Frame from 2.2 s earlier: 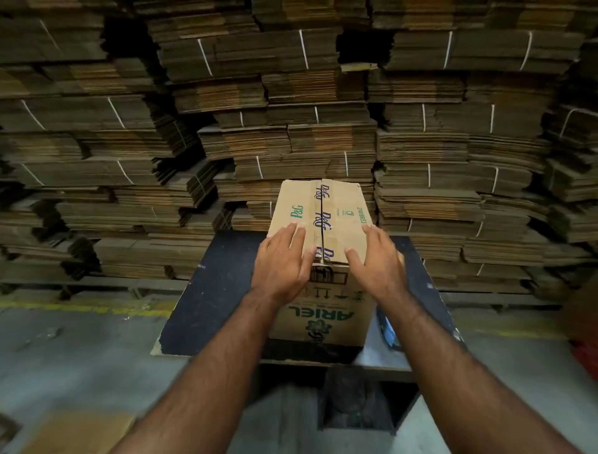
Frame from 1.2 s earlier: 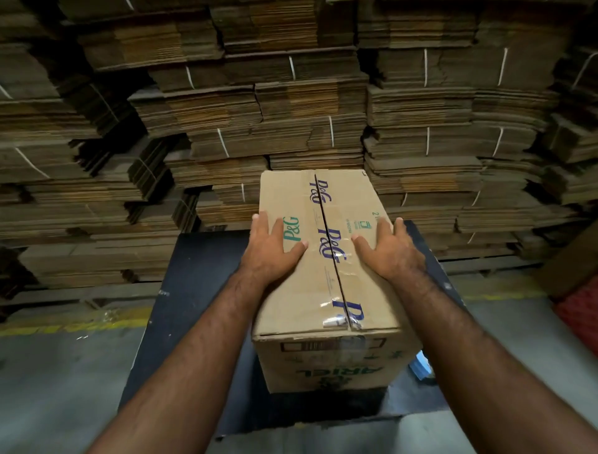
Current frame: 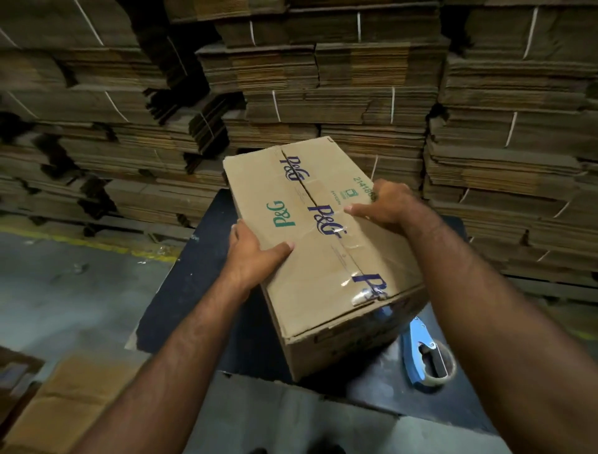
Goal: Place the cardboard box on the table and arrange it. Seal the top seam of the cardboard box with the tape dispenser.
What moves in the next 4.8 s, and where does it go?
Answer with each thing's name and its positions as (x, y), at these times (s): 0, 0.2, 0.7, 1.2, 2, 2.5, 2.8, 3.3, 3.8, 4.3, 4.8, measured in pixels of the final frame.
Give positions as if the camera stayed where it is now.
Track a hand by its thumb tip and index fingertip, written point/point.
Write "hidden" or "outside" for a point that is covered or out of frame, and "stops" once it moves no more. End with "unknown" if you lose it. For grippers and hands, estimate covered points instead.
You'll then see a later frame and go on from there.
Ariel P&G cardboard box: (327, 255) (320, 254) (304, 241) (305, 245) (314, 263) (309, 255) (299, 248) (303, 242) (317, 266) stops
blue tape dispenser: (426, 354) (426, 354) (426, 354) (426, 354) (426, 354) (426, 354) (420, 351) (428, 336) (467, 183) (265, 171) (244, 157)
left hand: (292, 242)/(254, 222) (285, 206)/(268, 203) (244, 255)/(278, 251) (249, 187)/(250, 168) (240, 221)/(222, 194) (295, 237)/(278, 202) (432, 306)/(406, 231) (438, 295)/(395, 223) (390, 174)/(398, 199) (221, 141)/(237, 151) (199, 139)/(204, 148)
right hand: (347, 207)/(368, 197) (335, 193)/(372, 184) (303, 174)/(321, 163) (339, 215)/(370, 202) (396, 240)/(432, 223) (453, 225)/(447, 223) (428, 351)/(436, 344) (432, 349)/(450, 327) (450, 223)/(495, 177) (256, 216)/(262, 160) (221, 180)/(233, 134)

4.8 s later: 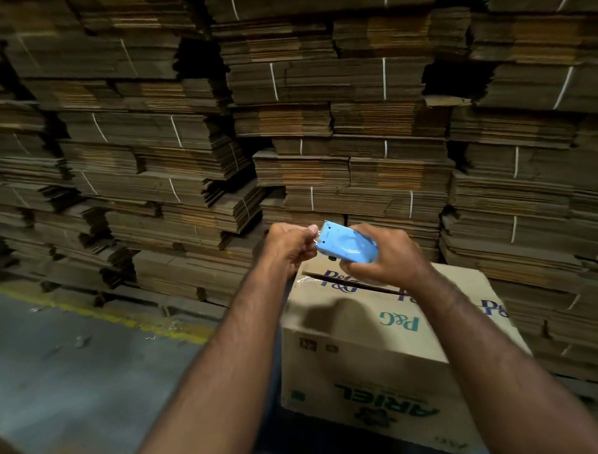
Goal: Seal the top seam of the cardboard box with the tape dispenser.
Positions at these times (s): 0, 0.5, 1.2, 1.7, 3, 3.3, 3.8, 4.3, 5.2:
Ariel P&G cardboard box: (392, 348) (392, 348) (392, 348) (392, 348) (378, 337) (380, 337) (388, 339) (392, 340) (386, 339)
blue tape dispenser: (349, 246) (356, 250) (352, 265) (344, 271) (330, 271) (339, 271) (371, 282) (402, 286) (406, 292)
left hand: (314, 230)/(314, 237) (309, 231)/(305, 237) (290, 253)/(291, 256) (294, 272)/(292, 277) (295, 276)/(290, 252) (306, 282)/(304, 258) (328, 288)/(324, 264) (331, 288)/(326, 264) (337, 281)/(319, 261)
right hand: (344, 264)/(350, 230) (350, 262)/(355, 230) (339, 277)/(339, 253) (333, 283)/(333, 261) (325, 282)/(321, 259) (331, 282)/(323, 256) (361, 291)/(350, 266) (390, 299)/(379, 270) (393, 302)/(380, 273)

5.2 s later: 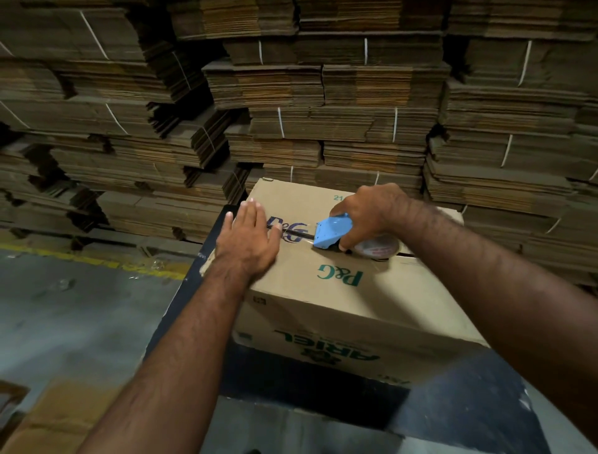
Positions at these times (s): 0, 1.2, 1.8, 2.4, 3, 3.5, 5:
Ariel P&G cardboard box: (338, 283) (314, 267) (322, 268) (319, 268) (319, 267) (316, 268) (302, 258)
blue tape dispenser: (350, 237) (317, 220) (357, 226) (358, 226) (390, 231) (390, 231) (428, 230)
left hand: (278, 224)/(260, 201) (264, 224)/(261, 197) (312, 243)/(303, 212) (319, 241)/(313, 213) (333, 242)/(331, 212) (349, 244)/(346, 216) (397, 249)/(385, 217)
right hand: (337, 248)/(329, 212) (292, 229)/(300, 202) (321, 232)/(333, 207) (327, 234)/(335, 205) (356, 238)/(365, 211) (360, 239)/(367, 211) (402, 237)/(409, 221)

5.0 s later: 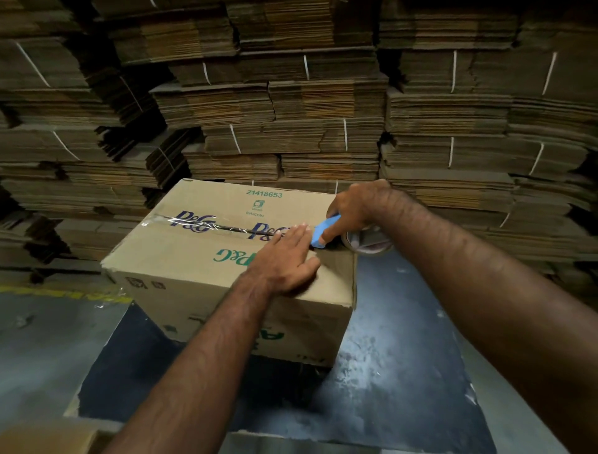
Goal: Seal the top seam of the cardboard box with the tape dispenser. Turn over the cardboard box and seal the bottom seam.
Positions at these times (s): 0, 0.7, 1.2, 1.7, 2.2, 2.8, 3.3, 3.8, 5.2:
Ariel P&G cardboard box: (238, 271) (237, 269) (240, 268) (246, 261) (240, 261) (235, 262) (230, 265) (235, 276) (224, 262)
blue tape dispenser: (346, 234) (375, 234) (413, 241) (398, 259) (400, 287) (374, 351) (374, 358) stops
left hand: (316, 255)/(310, 225) (349, 265)/(334, 222) (358, 268)/(338, 223) (361, 266)/(361, 230) (365, 267)/(361, 230) (364, 257)/(373, 231) (344, 261)/(344, 232) (331, 256)/(334, 231) (144, 229)/(159, 242)
right hand: (315, 243)/(331, 226) (345, 242)/(356, 223) (387, 248)/(390, 221) (376, 259)/(378, 237) (382, 286)/(404, 273) (374, 330)/(381, 321) (351, 218)/(353, 224) (365, 220)/(350, 227) (153, 237)/(167, 214)

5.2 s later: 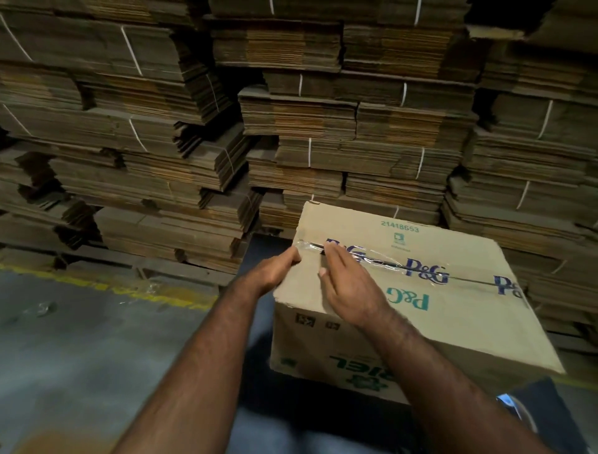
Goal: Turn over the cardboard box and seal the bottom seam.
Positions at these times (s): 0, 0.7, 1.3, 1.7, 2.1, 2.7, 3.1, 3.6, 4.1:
Ariel P&G cardboard box: (402, 304) (374, 300) (394, 285) (393, 289) (400, 300) (418, 310) (414, 301) (411, 295) (415, 316)
blue tape dispenser: (514, 410) (514, 410) (514, 410) (514, 410) (514, 410) (514, 410) (514, 410) (501, 400) outside
left hand: (303, 255)/(304, 268) (414, 331)/(405, 290) (376, 251)/(348, 248) (393, 267)/(365, 246) (386, 304)/(364, 287) (433, 360)/(416, 318) (441, 347)/(415, 304) (454, 353)/(415, 303) (480, 330)/(447, 309)
right hand: (322, 266)/(327, 241) (413, 241)/(437, 224) (467, 260)/(482, 269) (478, 292)/(489, 284) (487, 312)/(496, 300) (477, 357)/(475, 332) (567, 349)/(556, 329) (486, 419)/(497, 403) outside

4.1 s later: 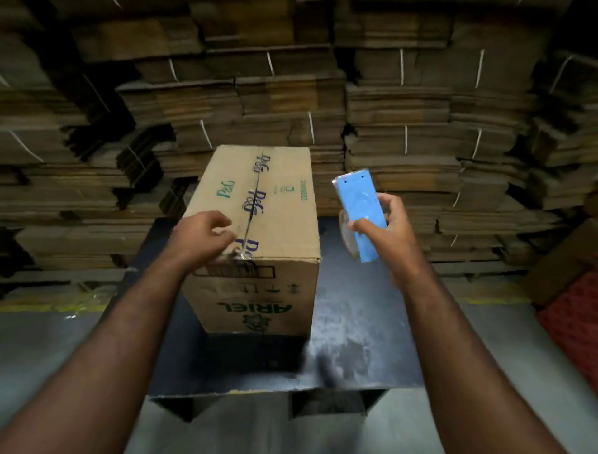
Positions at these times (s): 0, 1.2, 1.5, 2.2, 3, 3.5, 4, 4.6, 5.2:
blue tape dispenser: (360, 215) (201, 221) (216, 214) (220, 244) (196, 251) (191, 251) (193, 251) (231, 249) (235, 250)
left hand: (244, 232)/(233, 225) (184, 197)/(196, 203) (189, 202)/(194, 204) (152, 233)/(152, 240) (163, 248)/(166, 256) (130, 246)/(172, 247) (178, 271)/(181, 243) (156, 240)/(170, 220) (189, 280)/(173, 232)
right hand: (351, 223)/(369, 198) (202, 244)/(214, 191) (213, 235)/(227, 192) (214, 259)/(224, 222) (195, 263)/(209, 231) (193, 265)/(209, 233) (198, 262)/(215, 232) (226, 265)/(242, 235) (227, 263)/(239, 231)

